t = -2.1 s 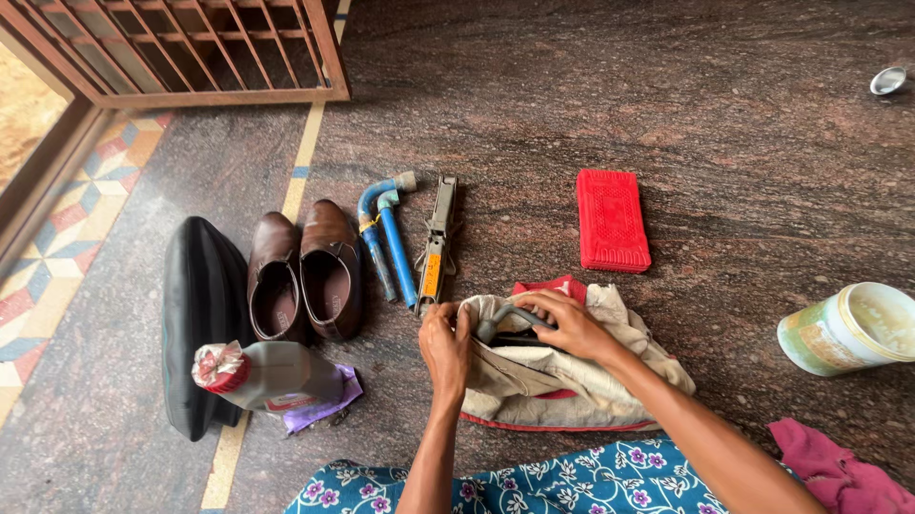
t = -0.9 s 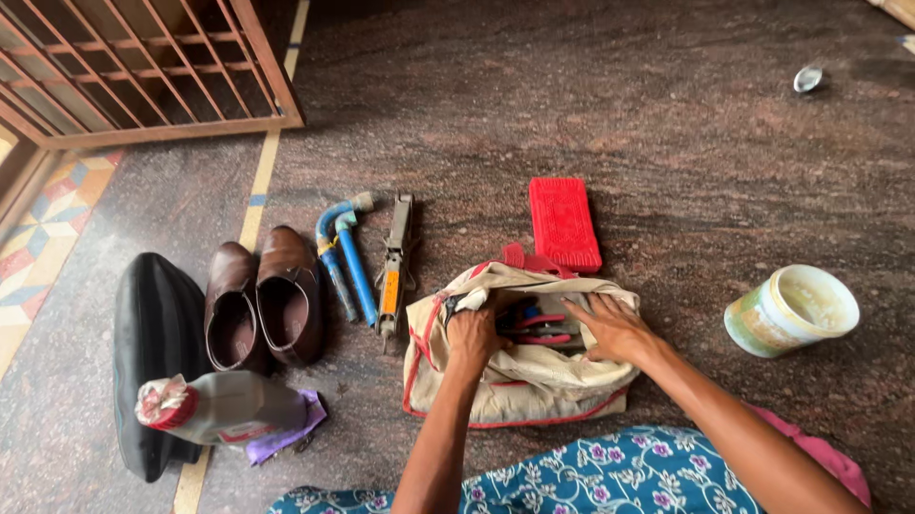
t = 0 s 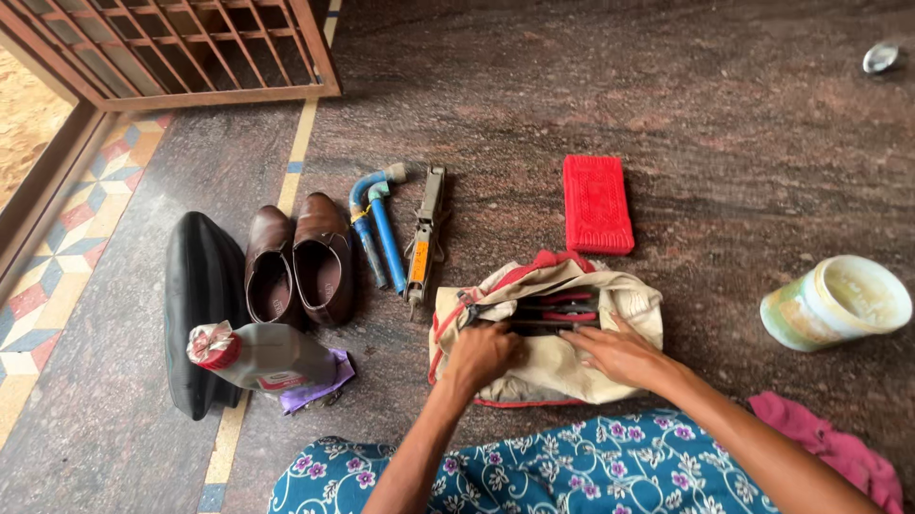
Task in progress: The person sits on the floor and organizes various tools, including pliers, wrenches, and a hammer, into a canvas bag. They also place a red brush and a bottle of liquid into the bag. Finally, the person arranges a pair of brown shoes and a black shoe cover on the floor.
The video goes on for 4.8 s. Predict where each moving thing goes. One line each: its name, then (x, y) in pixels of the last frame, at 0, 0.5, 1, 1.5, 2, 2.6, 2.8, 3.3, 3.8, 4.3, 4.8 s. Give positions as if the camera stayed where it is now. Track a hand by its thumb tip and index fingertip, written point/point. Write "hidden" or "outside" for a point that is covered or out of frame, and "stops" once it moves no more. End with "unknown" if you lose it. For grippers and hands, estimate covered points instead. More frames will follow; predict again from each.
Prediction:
straight blue socket wrench: (387, 237) (387, 237) (387, 237) (378, 230) (515, 215) (546, 349) (553, 352) stops
curved blue wrench with yellow tie: (359, 214) (359, 214) (359, 214) (359, 214) (359, 214) (359, 214) (359, 214) (359, 214) (370, 199) (540, 235) (560, 317)
left hand: (516, 353)/(512, 350) (504, 347)/(492, 293) (508, 326)/(497, 285) (509, 321)/(500, 284) (502, 330)/(494, 289) (483, 341)/(488, 287) (483, 342)/(491, 291) (516, 330)/(506, 292) (506, 331)/(499, 291) (498, 336)/(501, 298) (487, 336)/(485, 281)
right hand: (584, 363)/(564, 331) (587, 252)/(583, 249) (403, 254)/(405, 249) (379, 248)/(389, 232) (523, 277)/(519, 257) (608, 350)/(602, 349) (583, 325)/(570, 322) (383, 279)/(392, 260) (402, 243)/(402, 228) (624, 310)/(604, 294) (636, 339)/(614, 352)

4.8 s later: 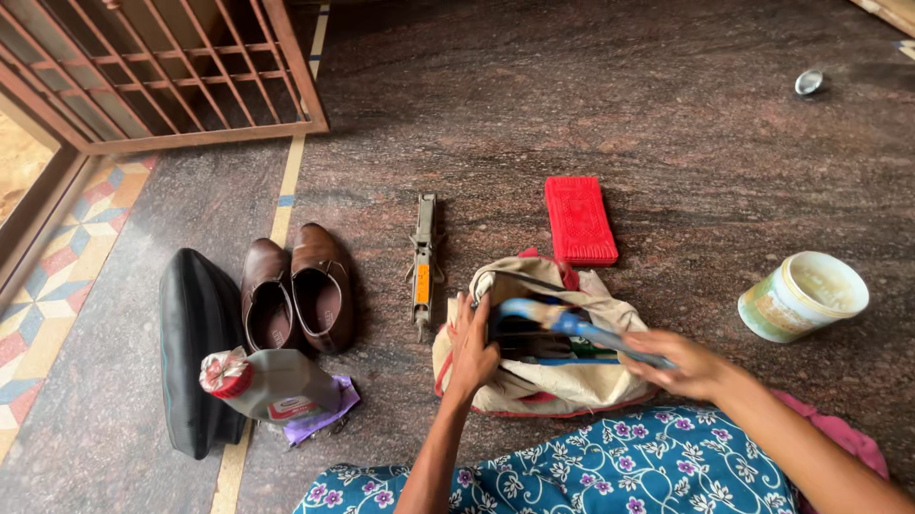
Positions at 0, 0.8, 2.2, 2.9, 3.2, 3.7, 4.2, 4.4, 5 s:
curved blue wrench with yellow tie: (560, 320) (632, 344) (503, 308) (503, 308) (503, 308) (503, 308) (503, 308) (503, 308) hidden
metal scissor jack with orange label: (423, 266) (423, 266) (423, 266) (423, 266) (430, 254) (451, 203) (499, 270) (519, 298) (523, 320)
left hand: (490, 346)/(484, 293) (596, 343)/(611, 328) (466, 342)/(465, 303) (484, 352)/(473, 317) (495, 354)/(478, 316) (482, 351)/(471, 312) (467, 351)/(459, 300) (465, 341)/(452, 299) (471, 342)/(459, 305)
right hand: (631, 336)/(612, 350) (631, 338)/(636, 295) (565, 321)/(549, 298) (399, 290)/(439, 266) (411, 292)/(442, 265) (475, 263)/(470, 219) (556, 333)/(537, 275) (587, 358)/(553, 300) (595, 357)/(565, 316)

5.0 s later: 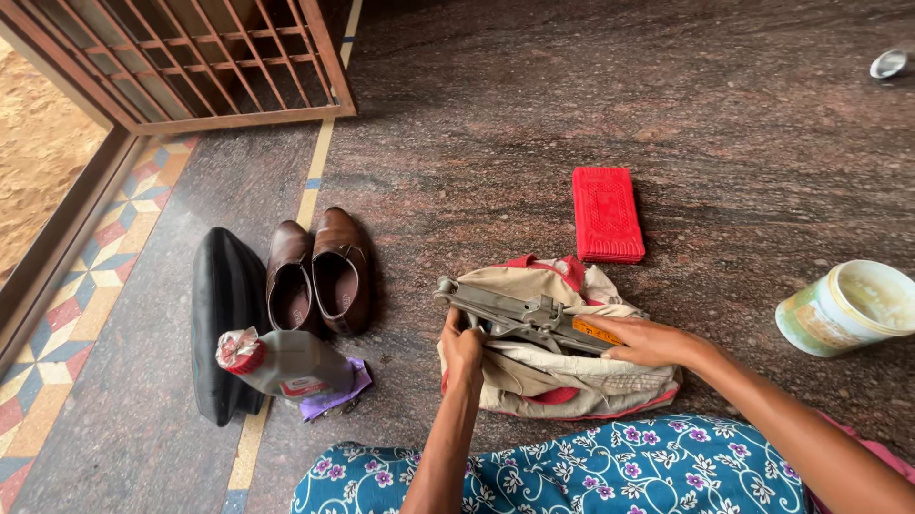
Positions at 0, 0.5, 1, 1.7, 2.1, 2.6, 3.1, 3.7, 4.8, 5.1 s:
metal scissor jack with orange label: (532, 317) (515, 315) (518, 261) (615, 335) (594, 322) (580, 312) (573, 310) (571, 309) (564, 318) (551, 326)
left hand: (481, 336)/(471, 297) (478, 336)/(471, 295) (489, 342)/(478, 296) (476, 336)/(492, 293) (483, 345)/(495, 291) (518, 320)/(517, 294) (590, 322)/(608, 300) (569, 330)/(584, 295) (566, 319)/(577, 304) (565, 323)/(573, 309)
right hand: (608, 358)/(579, 314) (520, 349)/(488, 286) (516, 288)/(526, 211) (603, 360)/(553, 311) (521, 336)/(512, 330) (661, 282)/(665, 277) (648, 333)/(646, 313) (663, 335)/(653, 317) (645, 264)/(663, 239) (658, 278)/(648, 259)

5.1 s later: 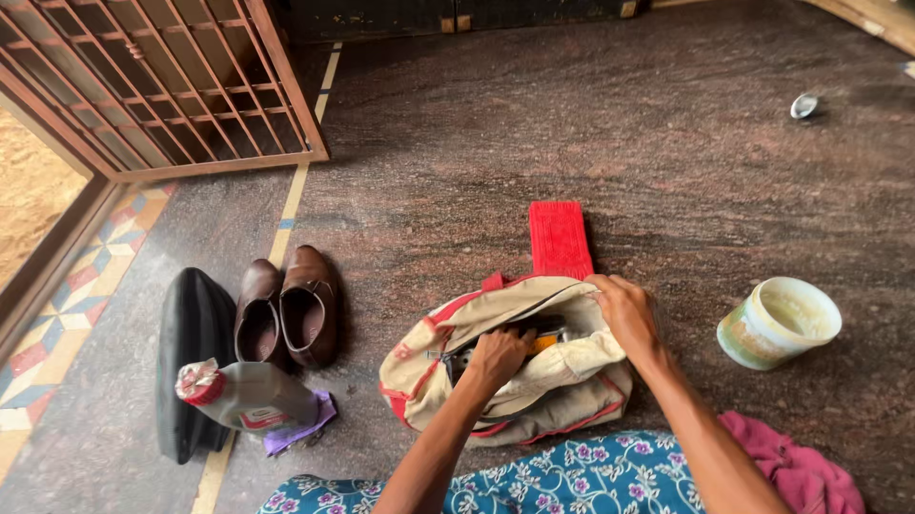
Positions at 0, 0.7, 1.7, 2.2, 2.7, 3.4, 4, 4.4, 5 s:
beige canvas bag with red trim: (508, 361) (506, 354) (523, 350) (527, 345) (520, 340) (512, 341) (521, 349) (523, 359) (518, 370)
metal scissor jack with orange label: (515, 347) (520, 318) stops
red ribbed rectangular case: (559, 240) (559, 240) (559, 240) (559, 240) (567, 236) (562, 238) (564, 231) (522, 201) (542, 333)
left hand: (524, 343)/(532, 330) (455, 357)/(460, 329) (474, 327)/(485, 317) (477, 332)/(486, 309) (479, 338)/(484, 310) (477, 339)/(481, 310) (478, 340)/(481, 310) (469, 345)/(475, 310) (463, 307)/(474, 267)
right hand: (599, 295)/(588, 278) (516, 423)/(509, 385) (572, 349)/(574, 312) (586, 247)/(600, 251) (561, 260)/(599, 259) (543, 261)/(598, 231) (567, 249)/(587, 241) (551, 231)/(553, 206) (568, 352)/(539, 318)

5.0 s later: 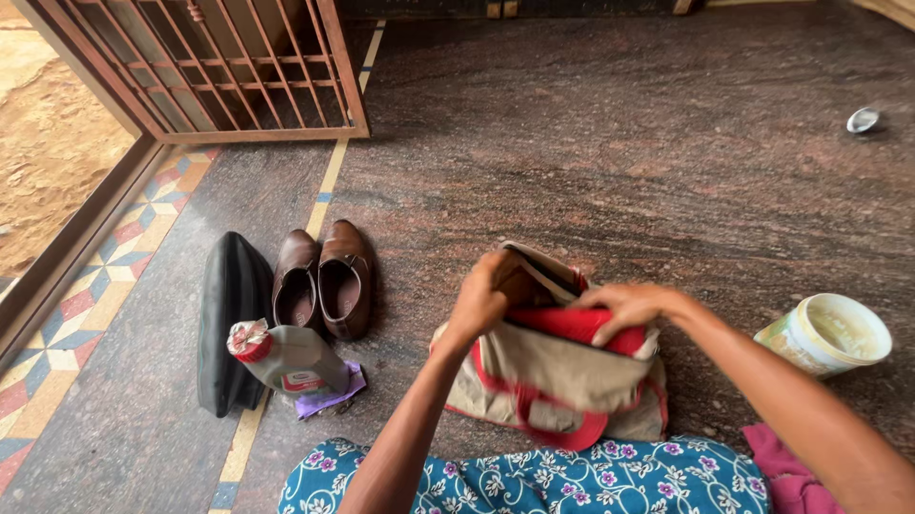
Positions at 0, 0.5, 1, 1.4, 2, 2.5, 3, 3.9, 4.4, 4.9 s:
beige canvas bag with red trim: (552, 357) (552, 347) (552, 339) (555, 348) (549, 346) (553, 366) (555, 364) (562, 348) (598, 308) (598, 284)
left hand: (502, 291)/(517, 253) (479, 294)/(486, 278) (474, 282)/(485, 272) (475, 311)/(474, 282) (490, 277)/(483, 264) (488, 364)/(488, 339) (473, 400)/(468, 331) (476, 349)/(447, 323) (503, 269)/(491, 253) (540, 314)/(492, 303)
right hand: (600, 346)/(572, 311) (612, 312)/(614, 298) (627, 285)/(619, 276) (606, 326)/(601, 318) (615, 301)/(629, 292) (494, 372)/(495, 331) (515, 351)/(522, 323) (491, 405)/(475, 367) (550, 302)/(533, 284) (592, 262)/(599, 228)

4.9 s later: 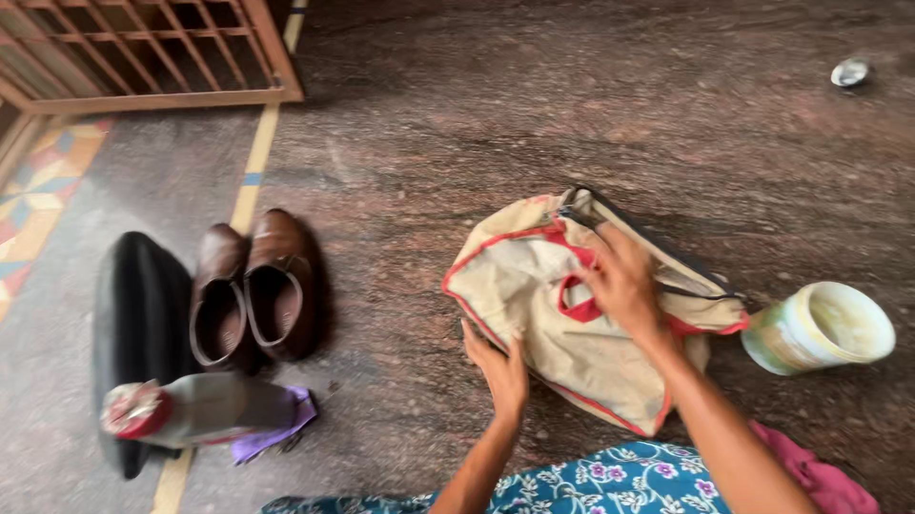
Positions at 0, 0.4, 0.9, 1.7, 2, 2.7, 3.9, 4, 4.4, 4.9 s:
beige canvas bag with red trim: (589, 306) (602, 318) (676, 275) (636, 291) stops
grey oil bottle with red cap: (207, 408) (207, 408) (207, 408) (207, 408) (226, 406) (365, 331) (529, 272) (529, 270) (527, 266) (522, 275)
purple plastic packet: (279, 425) (279, 425) (279, 425) (279, 425) (290, 433) (351, 361) (488, 310) stops
pair of brown leather shoes: (257, 290) (257, 290) (257, 290) (257, 290) (257, 290) (257, 290) (257, 290) (257, 290) (320, 306) (397, 326)
left hand: (522, 338)/(465, 325) (583, 359)/(508, 327) (606, 303)/(562, 253) (265, 491)/(235, 489) (262, 447)/(235, 448) (357, 379)/(348, 359) (331, 321)/(324, 292) (321, 341)/(281, 308) (379, 358)/(365, 343) (347, 374)/(347, 344)
right hand: (581, 278)/(589, 239) (634, 273)/(638, 255) (748, 226)/(751, 223) (399, 373)/(381, 322) (234, 461)/(222, 349) (353, 368)/(383, 300) (516, 295)/(568, 241) (516, 297)/(568, 240) (520, 290)/(565, 236) (512, 301)/(572, 241)

